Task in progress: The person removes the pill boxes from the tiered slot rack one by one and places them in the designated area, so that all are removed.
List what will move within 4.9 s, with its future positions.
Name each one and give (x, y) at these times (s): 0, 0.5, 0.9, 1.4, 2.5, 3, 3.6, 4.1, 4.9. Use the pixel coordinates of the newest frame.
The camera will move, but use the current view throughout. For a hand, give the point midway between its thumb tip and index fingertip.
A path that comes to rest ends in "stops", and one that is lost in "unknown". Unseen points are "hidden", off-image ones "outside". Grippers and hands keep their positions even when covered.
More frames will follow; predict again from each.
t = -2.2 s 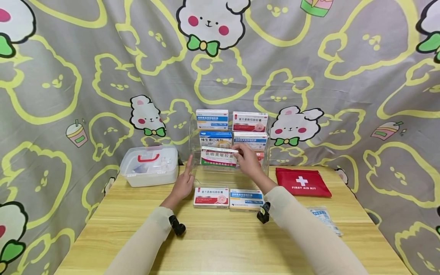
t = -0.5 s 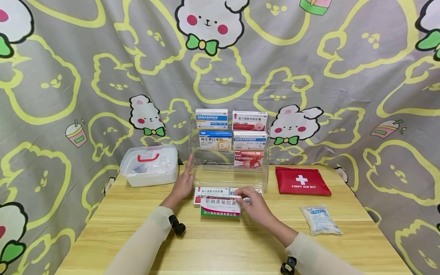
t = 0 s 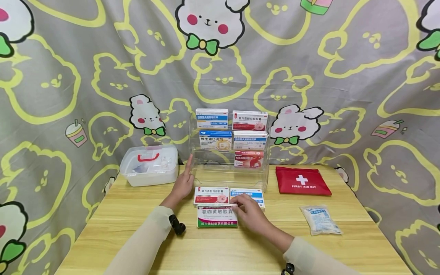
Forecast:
right hand: (231, 208) (226, 211) (224, 210) (222, 210) (221, 210) (221, 211) (221, 210) (226, 199) (242, 161)

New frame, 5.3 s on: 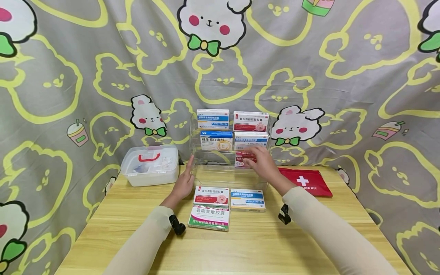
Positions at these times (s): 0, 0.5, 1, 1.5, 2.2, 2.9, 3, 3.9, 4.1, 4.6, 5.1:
red pill box: (248, 160) (248, 160) (248, 161) (246, 161) (247, 157) (247, 155) (248, 157) (246, 198) (247, 205) (247, 211) (247, 214)
right hand: (244, 155) (247, 156) (245, 158) (243, 158) (245, 153) (246, 152) (245, 153) (245, 192) (246, 198) (245, 204) (244, 208)

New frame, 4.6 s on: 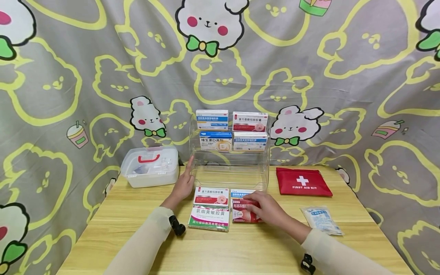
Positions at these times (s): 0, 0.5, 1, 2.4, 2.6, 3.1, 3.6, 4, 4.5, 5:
red pill box: (247, 212) (247, 214) (247, 219) stops
right hand: (245, 205) (244, 208) (243, 213) (243, 217) (243, 217) (243, 210) (239, 190) (233, 167) (226, 140) (226, 132)

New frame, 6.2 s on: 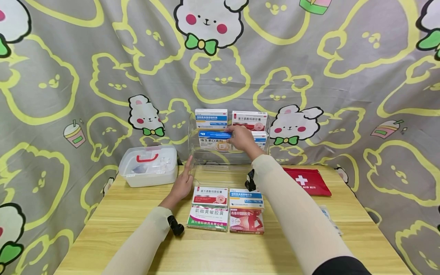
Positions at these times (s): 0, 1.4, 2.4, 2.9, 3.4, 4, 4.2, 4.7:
blue-topped vitamin D box: (215, 141) (216, 131) (218, 126) (220, 132) (222, 145) (223, 165) (222, 174) (220, 203)
right hand: (225, 136) (228, 128) (231, 124) (233, 129) (236, 143) (236, 163) (236, 172) (233, 198)

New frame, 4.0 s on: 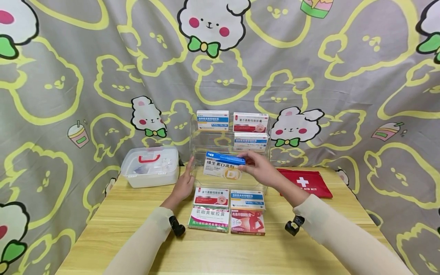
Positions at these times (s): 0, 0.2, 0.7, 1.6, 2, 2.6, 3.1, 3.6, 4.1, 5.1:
blue-topped vitamin D box: (224, 166) (224, 175) (222, 204) (211, 229) (208, 230) (207, 239) (206, 244) stops
right hand: (238, 164) (237, 173) (234, 199) (223, 223) (220, 225) (219, 232) (219, 237) (218, 234) stops

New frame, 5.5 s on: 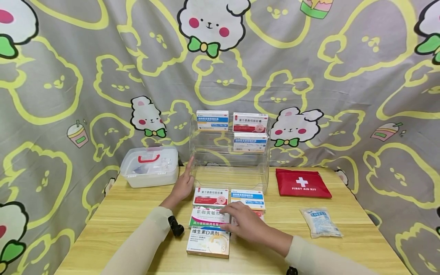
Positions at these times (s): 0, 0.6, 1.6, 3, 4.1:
right hand: (220, 221) (228, 196) (242, 142) (245, 136) (246, 137)

